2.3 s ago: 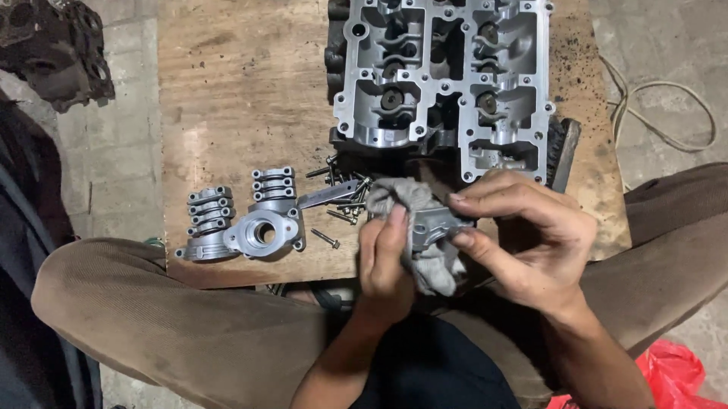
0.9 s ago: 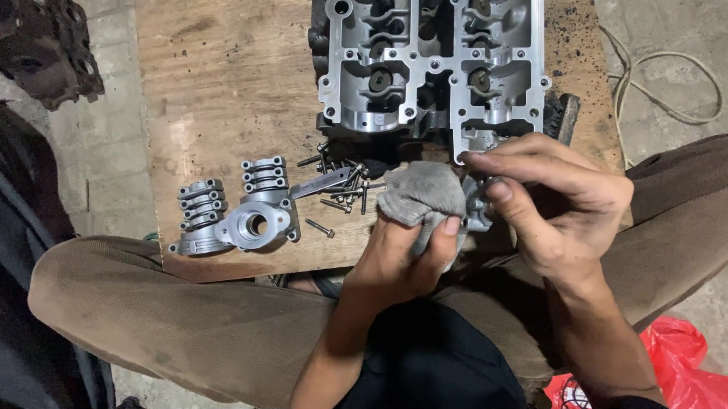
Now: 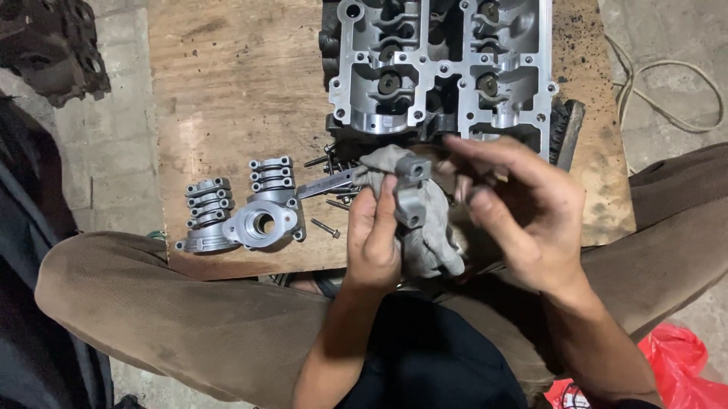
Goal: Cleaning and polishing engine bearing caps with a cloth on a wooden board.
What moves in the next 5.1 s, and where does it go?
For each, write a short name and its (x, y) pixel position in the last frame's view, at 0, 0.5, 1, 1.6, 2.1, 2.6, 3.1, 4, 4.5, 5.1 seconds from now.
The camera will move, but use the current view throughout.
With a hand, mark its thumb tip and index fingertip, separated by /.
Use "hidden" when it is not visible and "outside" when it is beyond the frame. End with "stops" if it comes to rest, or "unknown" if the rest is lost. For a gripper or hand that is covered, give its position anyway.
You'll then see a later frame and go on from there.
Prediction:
silver metal bearing cap: (411, 191) (441, 202) (474, 189) (472, 185) (475, 192) (445, 205) (415, 222) (454, 183) (445, 190) (433, 211)
grey cloth rag: (416, 223) (385, 190) (417, 215) (408, 216) (409, 215) (393, 210) (380, 197) (400, 228) (400, 202) (400, 194)
left hand: (391, 191)/(409, 206) (420, 203)/(425, 204) (390, 221)/(378, 196) (401, 225)/(421, 235) (420, 237)/(422, 207) (418, 227)/(414, 228) (406, 209)/(402, 212) (402, 235)/(404, 234) (374, 205)/(391, 197) (378, 213)/(388, 230)
right hand: (461, 198)/(453, 148) (434, 239)/(474, 162) (466, 223)/(504, 159) (460, 219)/(506, 151) (457, 225)/(505, 158) (433, 236)/(463, 178) (414, 246)/(435, 196) (445, 218)/(480, 160) (432, 224)/(474, 159) (421, 230)/(467, 185)

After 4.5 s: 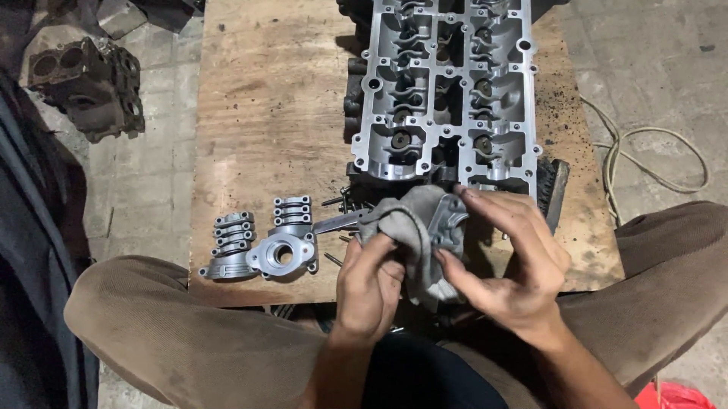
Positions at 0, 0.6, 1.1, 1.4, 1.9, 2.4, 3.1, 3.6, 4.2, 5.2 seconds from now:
silver metal bearing cap: (448, 224) (438, 241) (457, 229) (456, 229) (507, 217) (545, 220) (479, 228) (450, 248) (444, 243) (482, 226)
grey cloth rag: (409, 234) (410, 226) (411, 238) (417, 233) (432, 240) (414, 236) (432, 248) (415, 242) (409, 241) (434, 250)
left hand: (388, 235)/(402, 229) (391, 243)/(399, 257) (404, 262)/(410, 263) (407, 252)/(423, 240) (427, 267)/(414, 239) (392, 265)/(389, 265) (433, 273)/(447, 240) (412, 270)/(439, 240) (424, 279)/(440, 232) (434, 293)/(443, 292)
right hand: (437, 253)/(472, 198) (427, 257)/(466, 220) (439, 254)/(484, 215) (435, 254)/(480, 217) (502, 244)/(536, 191) (594, 230)/(523, 213) (461, 262)/(495, 207) (446, 271)/(473, 218) (444, 265)/(470, 215) (468, 259)/(498, 214)

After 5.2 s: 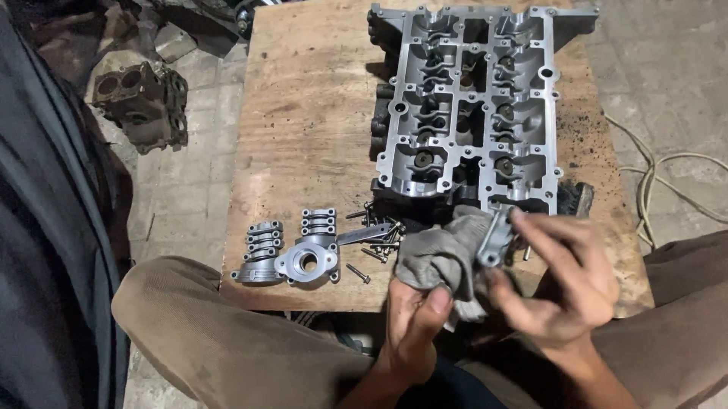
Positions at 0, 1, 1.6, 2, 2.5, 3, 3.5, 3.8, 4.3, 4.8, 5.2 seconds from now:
silver metal bearing cap: (497, 236) (482, 242) (476, 253) (466, 257) (459, 260) (473, 250) (503, 216) (600, 220) (496, 234) (469, 252) (684, 156)
grey cloth rag: (446, 256) (443, 247) (440, 249) (438, 246) (431, 244) (433, 254) (438, 253) (441, 251) (437, 264) (428, 247) (490, 216)
left hand: (444, 297)/(454, 297) (448, 278)/(463, 281) (451, 278)/(463, 269) (439, 277)/(460, 252) (427, 288)/(444, 276) (430, 278)/(445, 248) (413, 279)/(428, 256) (423, 289)/(433, 264) (436, 310)/(434, 273) (410, 291)/(426, 270) (543, 265)/(545, 261)
right hand: (483, 269)/(513, 225) (465, 273)/(504, 229) (462, 278)/(498, 235) (457, 280)/(493, 236) (455, 276)/(486, 237) (456, 273)/(491, 231) (483, 246)/(521, 204) (644, 239)/(579, 189) (477, 267)/(507, 228) (464, 277)/(493, 235) (688, 174)/(700, 141)

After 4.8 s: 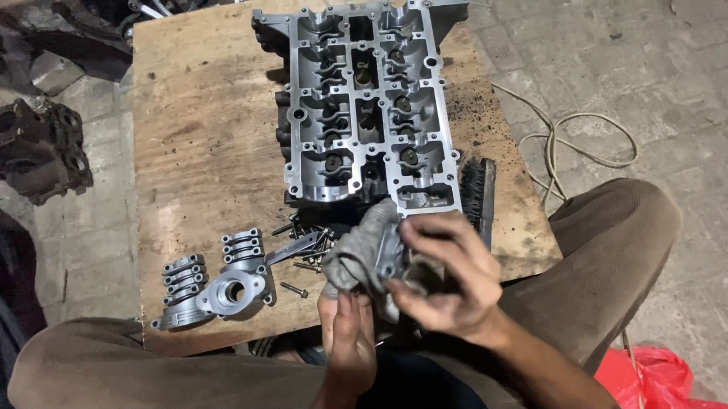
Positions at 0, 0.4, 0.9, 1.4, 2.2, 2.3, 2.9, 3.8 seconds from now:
silver metal bearing cap: (391, 251) (555, 132) (558, 141) (551, 144) (567, 141) (560, 139) (555, 140) (544, 152)
grey cloth rag: (359, 252) (402, 214) (427, 181) (423, 169) (435, 222) (357, 245) (409, 197) (432, 199)
left hand: (348, 299)/(362, 275) (456, 252)/(458, 248) (481, 194)/(451, 182) (484, 182)/(453, 140) (386, 212)/(401, 209) (316, 214)/(327, 179) (457, 196)/(453, 162) (454, 203)/(453, 186)
right hand: (391, 276)/(409, 231) (559, 148)/(565, 118) (561, 158)/(573, 127) (559, 160)/(568, 128) (582, 153)/(580, 122) (572, 153)/(574, 119) (567, 156)/(571, 122) (554, 165)/(557, 130)

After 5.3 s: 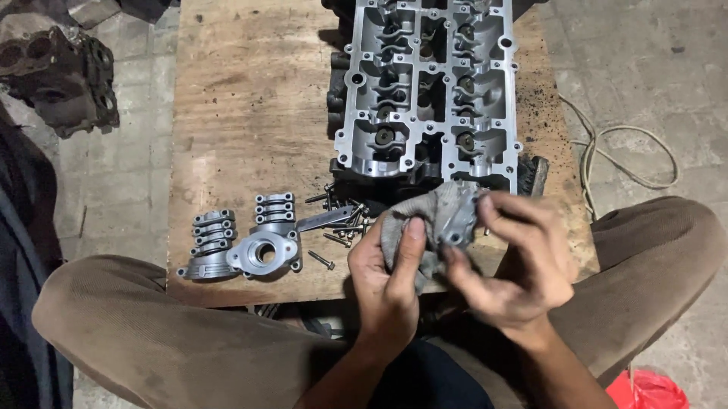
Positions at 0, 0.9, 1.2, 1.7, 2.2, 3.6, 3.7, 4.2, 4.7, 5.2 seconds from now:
silver metal bearing cap: (462, 219) (479, 213) (470, 213) (449, 231) (475, 207) (454, 216) (435, 234) (542, 216) (473, 215) (447, 230)
grey cloth rag: (423, 227) (433, 229) (430, 230) (420, 225) (430, 228) (410, 227) (405, 219) (406, 226) (442, 231) (428, 222)
left hand: (419, 228)/(437, 227) (434, 241)/(449, 237) (431, 239)/(443, 245) (424, 233)/(438, 216) (434, 237)/(447, 230) (411, 228)/(417, 200) (409, 227)/(415, 198) (402, 229)/(409, 194) (448, 257)/(460, 208) (426, 228)/(448, 186)
right hand: (445, 243)/(479, 211) (463, 237)/(502, 206) (456, 240)/(487, 210) (441, 252)/(475, 219) (462, 233)/(492, 205) (439, 241)/(471, 214) (428, 254)/(461, 225) (579, 235)/(530, 187) (463, 247)/(490, 213) (445, 247)/(472, 214)

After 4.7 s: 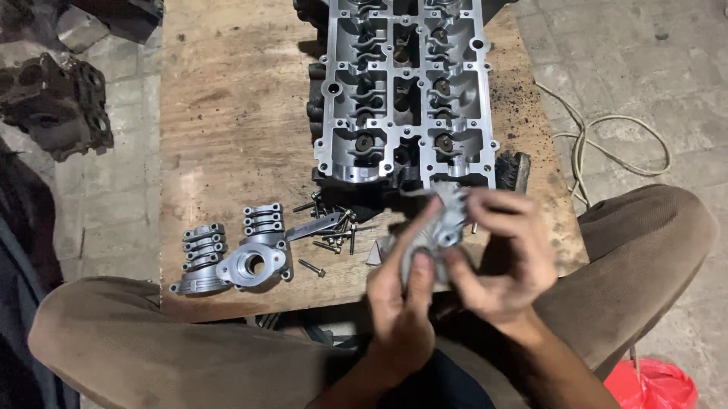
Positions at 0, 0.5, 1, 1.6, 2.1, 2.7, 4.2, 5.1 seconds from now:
silver metal bearing cap: (452, 218) (429, 234) (530, 199) (436, 245) (416, 266) (410, 258) (383, 238) (373, 243)
grey cloth rag: (419, 236) (406, 228) (439, 232) (389, 217) (389, 217) (389, 217) (386, 262) (385, 266)
left hand: (425, 262)/(436, 213) (404, 234)/(425, 190) (469, 257)/(461, 209) (388, 257)/(396, 233) (400, 264)/(399, 273) (398, 295)/(388, 226) (358, 257)/(370, 202) (352, 257)/(360, 202)
right hand: (445, 250)/(468, 216) (427, 251)/(451, 218) (567, 215)/(516, 166) (434, 269)/(469, 244) (427, 300)/(466, 254) (418, 297)/(464, 249) (399, 249)/(401, 234) (401, 269)/(403, 252)

